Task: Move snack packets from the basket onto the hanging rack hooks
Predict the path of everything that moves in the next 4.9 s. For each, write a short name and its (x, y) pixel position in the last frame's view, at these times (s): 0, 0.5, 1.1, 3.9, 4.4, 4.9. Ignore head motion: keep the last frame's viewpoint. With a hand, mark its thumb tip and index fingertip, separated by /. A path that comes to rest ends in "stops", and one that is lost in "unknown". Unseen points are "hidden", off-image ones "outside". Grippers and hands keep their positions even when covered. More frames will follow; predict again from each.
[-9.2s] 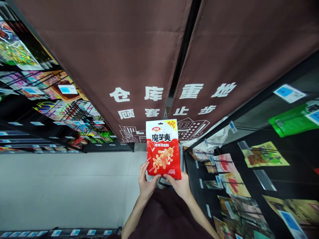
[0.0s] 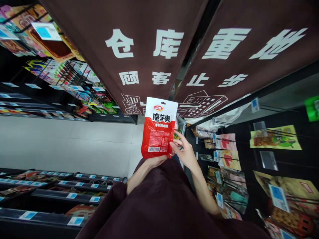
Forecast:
red and white konjac snack packet: (159, 128) (182, 134) (179, 132) (197, 146) (179, 137) (187, 137)
left hand: (171, 158)/(172, 150) (171, 152)/(166, 133) (161, 152)/(164, 136) (190, 174)/(200, 179) (167, 133)/(171, 133) (179, 131)/(175, 133)
right hand: (172, 143)/(174, 131) (190, 143)/(176, 137) (181, 137)/(180, 134) unknown

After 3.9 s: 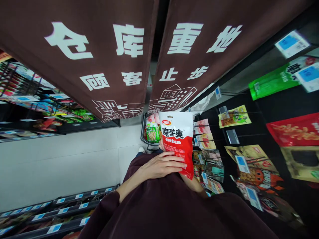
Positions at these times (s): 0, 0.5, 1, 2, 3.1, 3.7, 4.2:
red and white konjac snack packet: (177, 141) (157, 140) (156, 141) (174, 130) (211, 127) (212, 124) (216, 125)
left hand: (175, 170)/(184, 172) (148, 134)/(153, 134) (159, 130)/(157, 133) (228, 132)/(234, 116) (315, 140)/outside outside outside

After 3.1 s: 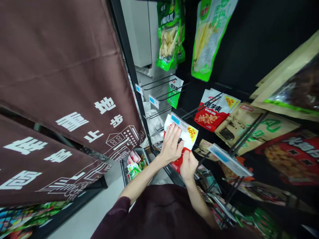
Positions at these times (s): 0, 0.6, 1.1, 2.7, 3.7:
red and white konjac snack packet: (179, 141) (178, 138) (181, 137) (221, 119) (221, 119)
left hand: (182, 142)/(182, 129) (184, 142)/(185, 129) (187, 137)/(188, 121) (148, 182)/(151, 175) (105, 218)/(109, 209)
right hand: (184, 151)/(178, 149) (185, 151)/(179, 149) (189, 145)/(181, 143) (209, 130)/(215, 124) (137, 182)/(139, 181)

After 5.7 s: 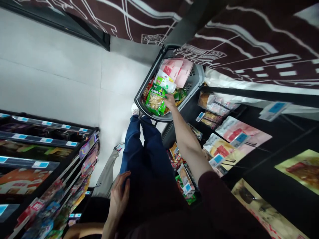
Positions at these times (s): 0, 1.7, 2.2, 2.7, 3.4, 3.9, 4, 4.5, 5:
green chicken feet snack packet: (156, 100) (198, 226) outside outside outside (201, 234) (199, 238) outside outside
left hand: (129, 180)/(132, 174) outside unknown

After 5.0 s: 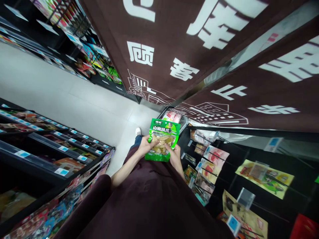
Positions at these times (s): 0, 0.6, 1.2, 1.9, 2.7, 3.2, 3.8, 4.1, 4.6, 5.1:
green chicken feet snack packet: (162, 140) (164, 138) (168, 141) (165, 135) (176, 140) (182, 141) (188, 143) (190, 144) stops
left hand: (160, 142)/(158, 138) (159, 138)/(158, 135) (164, 140)/(162, 137) (160, 133)/(155, 126) (174, 151)/(170, 140) (178, 158)/(174, 143) (183, 160)/(180, 146) (187, 155)/(184, 147) (184, 154)/(182, 149) (185, 153)/(182, 148)
right hand: (166, 145)/(166, 141) (166, 143)/(167, 139) (170, 146)/(171, 141) (166, 145)/(165, 141) (182, 154)/(179, 151) (180, 154)/(181, 149) (185, 155)/(184, 148) (187, 155)/(186, 149) (188, 151)/(189, 146) (190, 150)/(191, 145)

